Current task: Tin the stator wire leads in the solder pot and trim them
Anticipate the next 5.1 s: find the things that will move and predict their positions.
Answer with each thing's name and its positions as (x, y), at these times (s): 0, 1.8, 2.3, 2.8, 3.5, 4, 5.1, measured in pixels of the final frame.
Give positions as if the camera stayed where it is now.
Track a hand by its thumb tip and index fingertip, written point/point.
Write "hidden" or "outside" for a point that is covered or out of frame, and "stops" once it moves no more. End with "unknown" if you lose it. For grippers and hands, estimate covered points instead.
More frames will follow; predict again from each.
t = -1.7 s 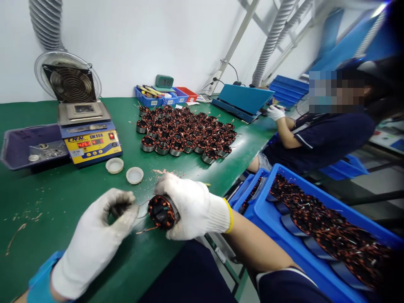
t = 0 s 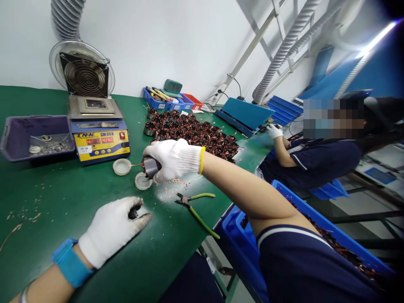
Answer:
copper-wound stator: (151, 166) (93, 68) (87, 88) (105, 81) (152, 224) (143, 222) (142, 223)
green-handled cutting pliers: (193, 205) (193, 205) (193, 205) (193, 205) (193, 205) (194, 204) (201, 240)
right hand: (156, 180)/(149, 162) (101, 86)/(96, 74) (76, 87)/(91, 86) (87, 80)/(103, 86) (151, 258)/(152, 202) (200, 231)/(198, 188) (210, 271)/(182, 241)

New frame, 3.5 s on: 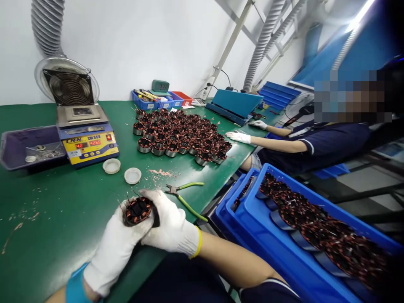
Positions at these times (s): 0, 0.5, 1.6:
green-handled cutting pliers: (183, 194) (182, 194) (181, 224)
left hand: (152, 212)/(140, 201) (148, 216)/(130, 202) (147, 215)/(127, 203)
right hand: (138, 240)/(139, 193) (190, 217)/(187, 180) (189, 246)/(169, 226)

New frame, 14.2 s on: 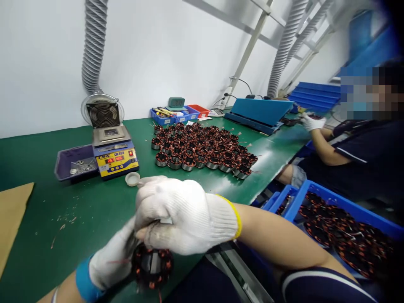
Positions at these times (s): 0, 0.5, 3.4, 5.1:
copper-wound stator: (152, 263) (148, 248) hidden (152, 255)
left hand: (148, 217)/(148, 219) (143, 204)/(142, 213) unknown
right hand: (140, 235)/(145, 236) (145, 231)/(149, 228) (131, 213)/(132, 209) (157, 221)/(138, 254)

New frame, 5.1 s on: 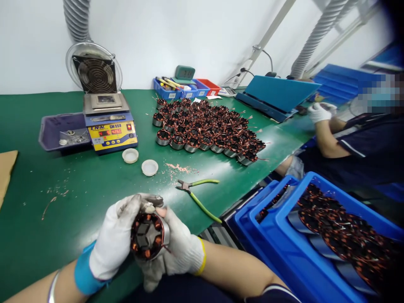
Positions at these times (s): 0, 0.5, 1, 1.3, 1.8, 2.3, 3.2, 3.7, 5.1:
copper-wound stator: (149, 235) (162, 219) (163, 215) (165, 212) (164, 210) (168, 207) (156, 154) hidden (94, 62)
left hand: (144, 195)/(155, 199) (147, 197)/(136, 186) unknown
right hand: (155, 200)/(133, 231) (169, 191)/(150, 211) (170, 191)/(158, 204) (172, 189)/(163, 201) (171, 187)/(157, 203) (175, 189)/(159, 196) (140, 146)/(158, 159) unknown

